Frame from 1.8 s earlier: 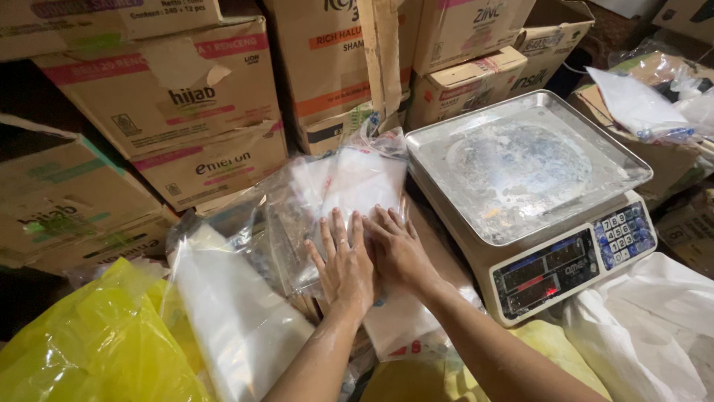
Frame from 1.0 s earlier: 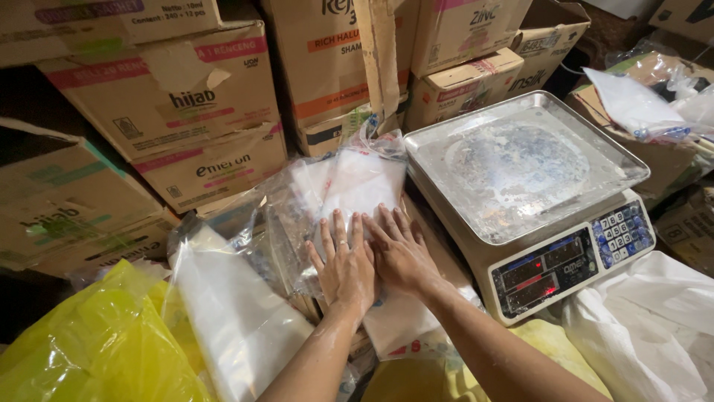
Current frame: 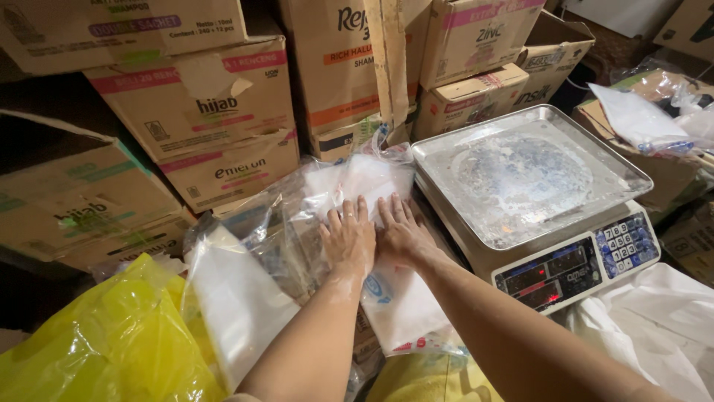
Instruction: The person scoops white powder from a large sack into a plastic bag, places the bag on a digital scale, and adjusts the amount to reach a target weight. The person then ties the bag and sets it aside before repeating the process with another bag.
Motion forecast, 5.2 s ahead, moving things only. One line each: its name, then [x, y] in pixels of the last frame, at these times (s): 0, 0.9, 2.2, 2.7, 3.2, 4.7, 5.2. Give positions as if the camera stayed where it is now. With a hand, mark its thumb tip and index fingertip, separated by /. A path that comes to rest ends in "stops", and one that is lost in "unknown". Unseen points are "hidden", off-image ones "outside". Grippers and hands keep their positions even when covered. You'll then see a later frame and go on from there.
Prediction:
clear plastic bag: [355, 201] [357, 201] [366, 172] [391, 177] [428, 179] [347, 217] [347, 219]
left hand: [371, 226]/[360, 198] [371, 224]/[349, 199] [310, 158]/[311, 160] [375, 166]/[347, 160] [395, 120]/[402, 145] [318, 170]/[311, 191] [347, 162]/[339, 172]
right hand: [369, 227]/[381, 194] [375, 234]/[385, 199] [419, 184]/[408, 193] [415, 163]/[426, 178] [414, 138]/[428, 150] [409, 158]/[405, 165] [377, 168]/[366, 176]

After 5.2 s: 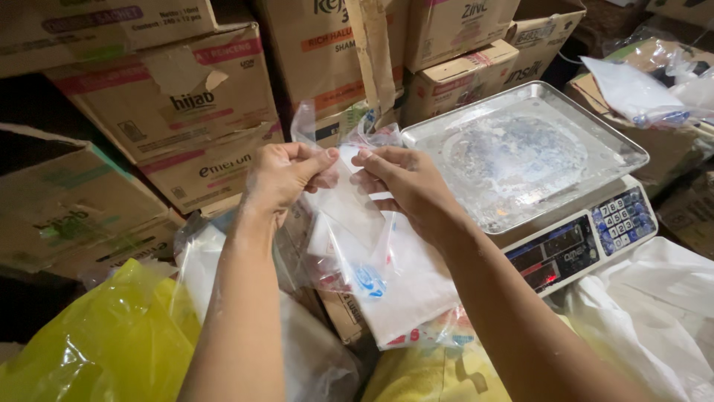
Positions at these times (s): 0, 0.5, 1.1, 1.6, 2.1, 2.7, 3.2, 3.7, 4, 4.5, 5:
clear plastic bag: [337, 212] [348, 188] [324, 181] [315, 202] [310, 199] [317, 212] [311, 208] [304, 220] [308, 213] [320, 204] [361, 210]
left hand: [335, 153]/[327, 163] [332, 127]/[320, 138] [230, 153]/[224, 148] [223, 179]/[217, 170] [332, 155]/[316, 167] [333, 153]/[327, 178] [312, 140]/[310, 149] [319, 178]/[322, 173] [338, 172]/[327, 174] [342, 148]/[343, 159] [358, 187]/[372, 163]
right hand: [364, 158]/[354, 166] [379, 190]/[377, 191] [391, 225]/[441, 225] [403, 203]/[410, 207] [347, 179]/[350, 181] [333, 178]/[330, 179] [360, 140]/[355, 106] [357, 120]/[359, 93] [379, 119]/[382, 115] [367, 135]/[354, 144] [374, 153]/[367, 158]

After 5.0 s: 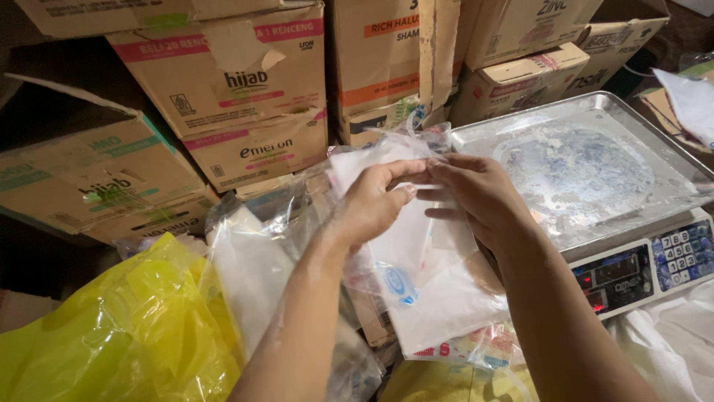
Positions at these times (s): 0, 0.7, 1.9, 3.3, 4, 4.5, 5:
clear plastic bag: [407, 218] [420, 184] [429, 221] [532, 243] [671, 306] outside outside
left hand: [408, 193]/[426, 169] [316, 224]/[298, 236] [422, 180]/[392, 202] [460, 176]/[456, 201] [653, 254]/[677, 255] outside [683, 257]/[684, 246]
right hand: [431, 160]/[420, 163] [514, 135]/[505, 136] [462, 151]/[446, 166] [610, 238]/[602, 235] [674, 311]/outside outside outside/[710, 400]

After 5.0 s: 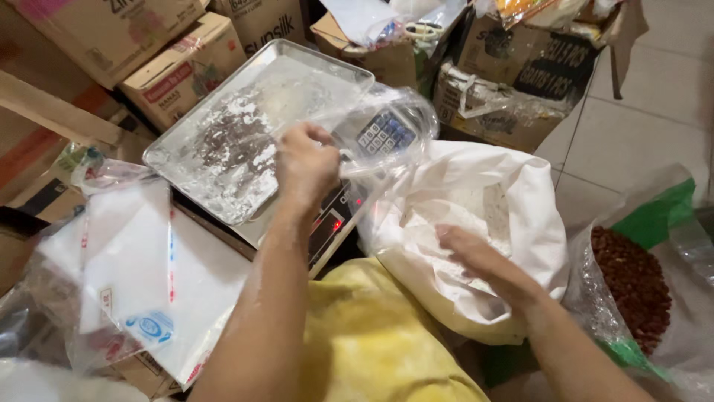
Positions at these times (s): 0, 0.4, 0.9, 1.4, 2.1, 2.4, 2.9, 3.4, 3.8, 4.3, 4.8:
clear plastic bag: [382, 151] [363, 134] [371, 149] [374, 166] [357, 189] [348, 193] [348, 205] [387, 217] [410, 201] [408, 195] [400, 196]
translucent white plastic scoop: [480, 212] [480, 212] [480, 212] [444, 223] [448, 244] [451, 245] [464, 236] [471, 209] [474, 179] [453, 163] [440, 146]
left hand: [325, 156]/[327, 144] [303, 155]/[304, 145] [304, 164]/[313, 153] [306, 181]/[321, 156] [284, 190]/[308, 143] [274, 191]/[299, 144] [297, 188]/[318, 150] [370, 189]/[359, 164] [427, 163]/[424, 163] [413, 156]/[412, 108] [406, 149]/[395, 89]
right hand: [447, 235]/[444, 231] [430, 228]/[432, 234] [445, 218]/[468, 199] [441, 217]/[422, 190] [456, 253]/[433, 214] [465, 233]/[452, 212] [488, 202]/[483, 196] [510, 174]/[507, 178] [487, 134]/[507, 115] [441, 151]/[477, 96] [441, 146]/[479, 85]

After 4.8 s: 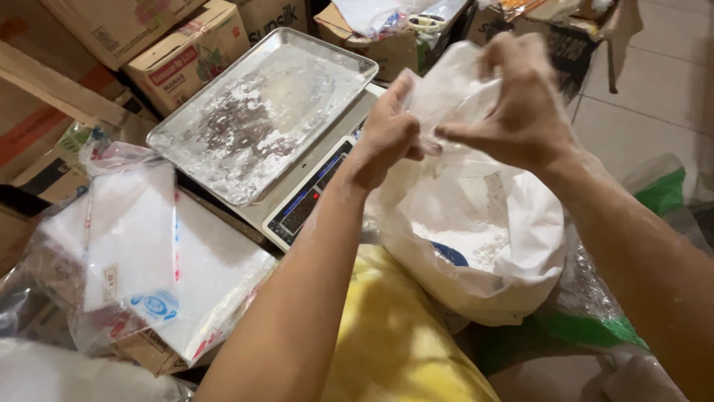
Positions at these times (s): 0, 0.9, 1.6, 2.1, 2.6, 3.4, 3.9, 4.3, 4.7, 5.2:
clear plastic bag: [404, 179] [396, 171] [380, 168] [374, 173] [373, 173] [375, 181] [380, 188] [381, 192] [378, 193] [376, 189]
translucent white plastic scoop: [452, 95] [503, 160] [461, 205] [459, 225] [465, 234] [484, 129] [466, 99] [413, 92] [418, 81] [450, 84]
left hand: [411, 131]/[402, 74] [377, 132]/[372, 75] [362, 131]/[353, 78] [350, 146]/[340, 91] [343, 151]/[330, 95] [342, 138]/[333, 98] [394, 117]/[412, 105] [390, 126]/[384, 72] [378, 130]/[386, 71] [371, 130]/[378, 67]
right hand: [446, 130]/[484, 69] [505, 174]/[549, 119] [464, 204]/[448, 177] [471, 244]/[470, 209] [476, 213]/[472, 209] [513, 84]/[510, 101] [481, 60]/[512, 49] [406, 125]/[425, 57] [419, 118]/[450, 40] [484, 74]/[532, 37]

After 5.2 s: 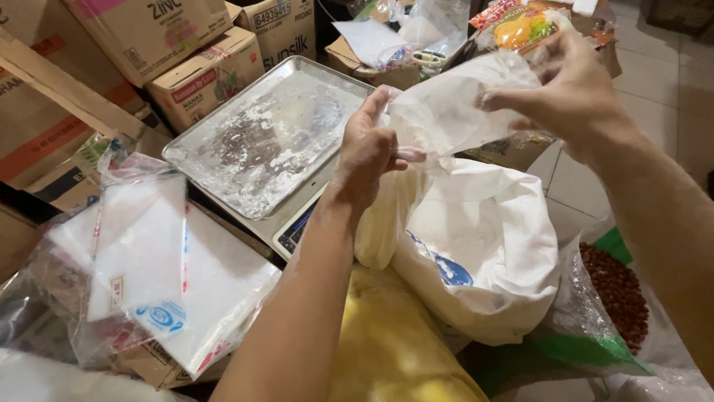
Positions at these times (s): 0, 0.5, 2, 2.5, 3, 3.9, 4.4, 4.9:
clear plastic bag: [390, 201] [393, 187] [385, 183] [390, 189] [386, 196] [379, 201] [374, 202] [378, 196]
translucent white plastic scoop: [463, 106] [495, 187] [471, 253] [475, 200] [484, 116] [406, 70] [418, 85] [485, 183]
left hand: [389, 145]/[395, 90] [373, 139]/[368, 86] [360, 148]/[360, 96] [366, 147]/[363, 95] [379, 146]/[381, 94] [373, 140]/[367, 80] [354, 137]/[343, 81] [354, 139]/[346, 79]
right hand: [494, 99]/[537, 68] [514, 172]/[534, 150] [482, 237]/[476, 237] [502, 176]/[496, 183] [525, 72]/[524, 83] [396, 128]/[422, 52] [441, 87]/[484, 31] [519, 167]/[528, 170]

